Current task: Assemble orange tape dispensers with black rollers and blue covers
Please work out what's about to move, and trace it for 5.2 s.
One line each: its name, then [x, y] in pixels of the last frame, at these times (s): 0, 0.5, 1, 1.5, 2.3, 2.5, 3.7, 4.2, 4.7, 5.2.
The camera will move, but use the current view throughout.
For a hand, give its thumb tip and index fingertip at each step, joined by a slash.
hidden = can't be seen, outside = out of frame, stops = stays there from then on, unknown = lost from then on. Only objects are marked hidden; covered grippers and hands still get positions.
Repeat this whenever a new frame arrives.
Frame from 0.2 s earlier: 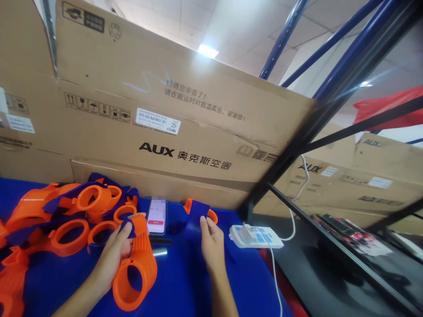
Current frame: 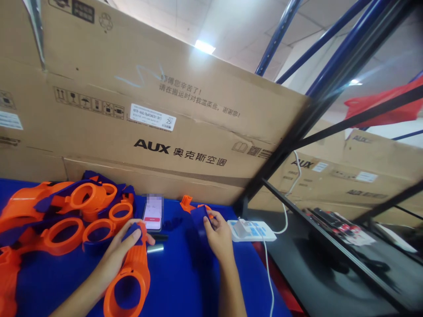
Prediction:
orange tape dispenser: [130, 275] [132, 275] [134, 267] [139, 277] [144, 283] [142, 282] [146, 278] [138, 283] stops
blue plastic cover: [200, 221] [199, 238] [197, 240] [199, 243] stops
black roller piece: hidden hidden hidden [150, 227] [150, 236] [149, 236] [149, 231] [149, 232] stops
left hand: [140, 227]/[144, 220] [142, 224]/[144, 221] [133, 224]/[140, 214] [150, 233]/[151, 226] [152, 237]/[153, 232] [152, 238]/[153, 232] [148, 231]/[150, 234] [147, 233]/[148, 237] [144, 232]/[148, 246] [148, 233]/[151, 241]
right hand: [205, 216]/[204, 211] [207, 234]/[204, 231] [204, 227]/[205, 237] [159, 242]/[160, 242] [161, 246]/[160, 252] [160, 247]/[159, 253] [160, 243]/[157, 224] [160, 243]/[157, 225] [187, 221]/[184, 232] [177, 230]/[176, 232]

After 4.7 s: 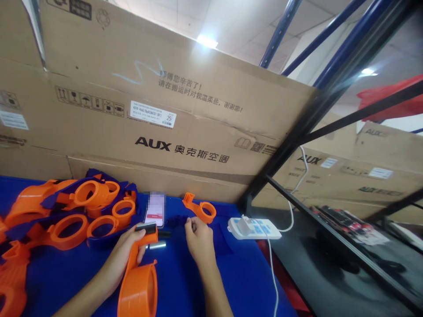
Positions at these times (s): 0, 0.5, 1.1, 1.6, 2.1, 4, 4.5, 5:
orange tape dispenser: [139, 277] [141, 280] [143, 282] [136, 275] [129, 267] [125, 266] [129, 267] [154, 234]
black roller piece: [147, 229] [149, 231] [153, 234] [169, 222] [161, 233] [155, 233] [155, 233] hidden
silver metal blade: hidden hidden hidden hidden [129, 213] [138, 247] stops
left hand: [145, 228]/[149, 241] [149, 229]/[152, 237] [153, 233]/[156, 233] unknown
right hand: [188, 218]/[186, 228] [179, 227]/[178, 229] [162, 238]/[160, 226] [173, 228]/[170, 221] [167, 238]/[164, 235] [163, 245]/[162, 248] [167, 251]/[164, 253] [161, 249]/[166, 217]

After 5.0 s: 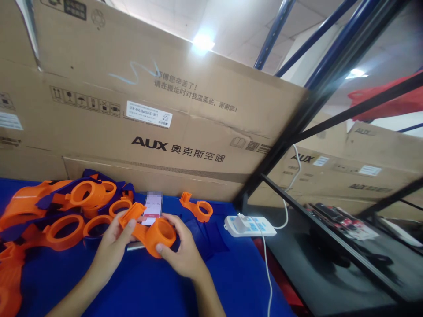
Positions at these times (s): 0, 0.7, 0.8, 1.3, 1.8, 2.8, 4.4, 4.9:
orange tape dispenser: [151, 232] [162, 229] [145, 240] [70, 283] [68, 282] [62, 280] stops
orange tape dispenser: [98, 227] [98, 227] [98, 227] [98, 227] [98, 227] [162, 230] [154, 262] [151, 263]
blue plastic cover: hidden hidden hidden hidden hidden [150, 223] [157, 238] [158, 237]
left hand: [135, 218]/[136, 209] [155, 239]/[159, 228] [149, 247]/[156, 243] [58, 290]/[74, 282] unknown
right hand: [158, 246]/[163, 216] [169, 235]/[175, 216] [149, 262]/[155, 228] [138, 273]/[134, 243] [143, 260]/[136, 244] [170, 234]/[165, 218] [165, 226]/[157, 230] [166, 228]/[156, 229]

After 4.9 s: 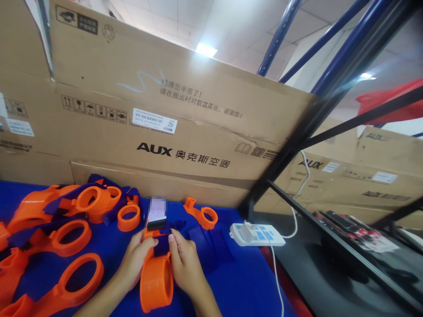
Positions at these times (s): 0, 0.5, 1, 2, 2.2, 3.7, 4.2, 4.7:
orange tape dispenser: [155, 273] [155, 267] [150, 267] [157, 280] [155, 281] [152, 280] [152, 282] [144, 288]
blue plastic cover: [162, 246] [164, 235] [208, 227] [203, 246] stops
black roller piece: [157, 224] [151, 223] [146, 222] [159, 231] [158, 232] hidden hidden [159, 239]
left hand: [159, 238]/[160, 227] [153, 235]/[150, 233] [153, 240]/[158, 228] [161, 248]/[162, 230] [163, 232]/[162, 230] [159, 228]/[163, 239] [159, 230]/[161, 232] [160, 228]/[160, 233]
right hand: [170, 236]/[160, 237] [167, 237]/[161, 238] [216, 229]/[215, 217] [169, 244]/[169, 228] [168, 244]/[168, 244] [173, 245]/[168, 230] [169, 249]/[164, 230] [170, 253]/[165, 229]

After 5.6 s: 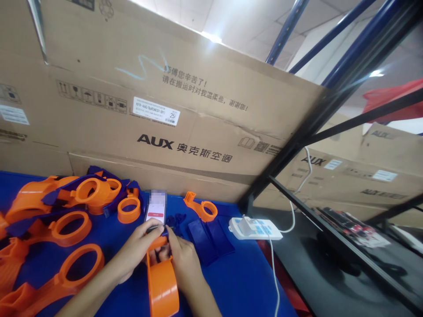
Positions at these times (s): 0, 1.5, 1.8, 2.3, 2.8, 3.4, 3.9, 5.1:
orange tape dispenser: [162, 278] [152, 279] [148, 282] [147, 260] [131, 249] [140, 259] [151, 287] [126, 305]
black roller piece: [156, 229] [159, 228] [160, 230] [181, 222] [172, 235] [157, 236] stops
silver metal blade: hidden hidden [160, 224] [145, 209] [145, 209] [144, 208] [165, 230] [127, 251]
left hand: [165, 226]/[166, 229] [159, 218]/[158, 224] [164, 224]/[162, 220] [147, 209]/[150, 212] [129, 202]/[135, 198] [146, 207]/[145, 214] [167, 229]/[167, 235] [131, 265]/[129, 240]
right hand: [169, 246]/[164, 225] [189, 225]/[186, 223] [181, 228]/[177, 225] [185, 226]/[185, 219] [178, 240]/[175, 234] [173, 232]/[168, 229] [172, 233]/[169, 233] [168, 249]/[164, 246]

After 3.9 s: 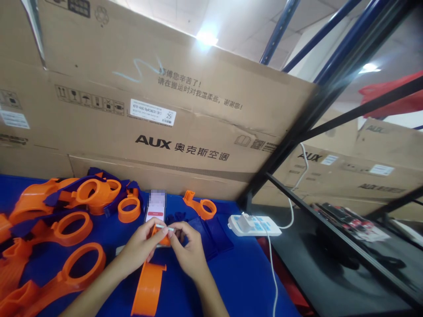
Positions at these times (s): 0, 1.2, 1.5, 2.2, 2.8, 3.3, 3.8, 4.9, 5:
orange tape dispenser: [66, 277] [66, 277] [66, 277] [66, 277] [66, 277] [66, 277] hidden [6, 277] [6, 277]
orange tape dispenser: [149, 277] [124, 295] [126, 296] [128, 298] [168, 230] [178, 223] [107, 263] [55, 267] [55, 267]
large orange tape dispenser: [12, 265] [12, 265] [12, 265] [12, 265] [12, 265] [12, 265] hidden outside outside
silver metal blade: [164, 227] [128, 248] hidden hidden hidden hidden hidden [123, 249] [123, 249]
left hand: [166, 226]/[166, 232] [132, 261]/[129, 239] unknown
right hand: [171, 230]/[168, 230] [167, 246]/[164, 243] [167, 246]/[162, 247] [166, 246]/[163, 249] [185, 236]/[178, 218] [189, 229]/[190, 215] [118, 282]/[127, 251] [117, 216]/[128, 208] [121, 211]/[128, 206]

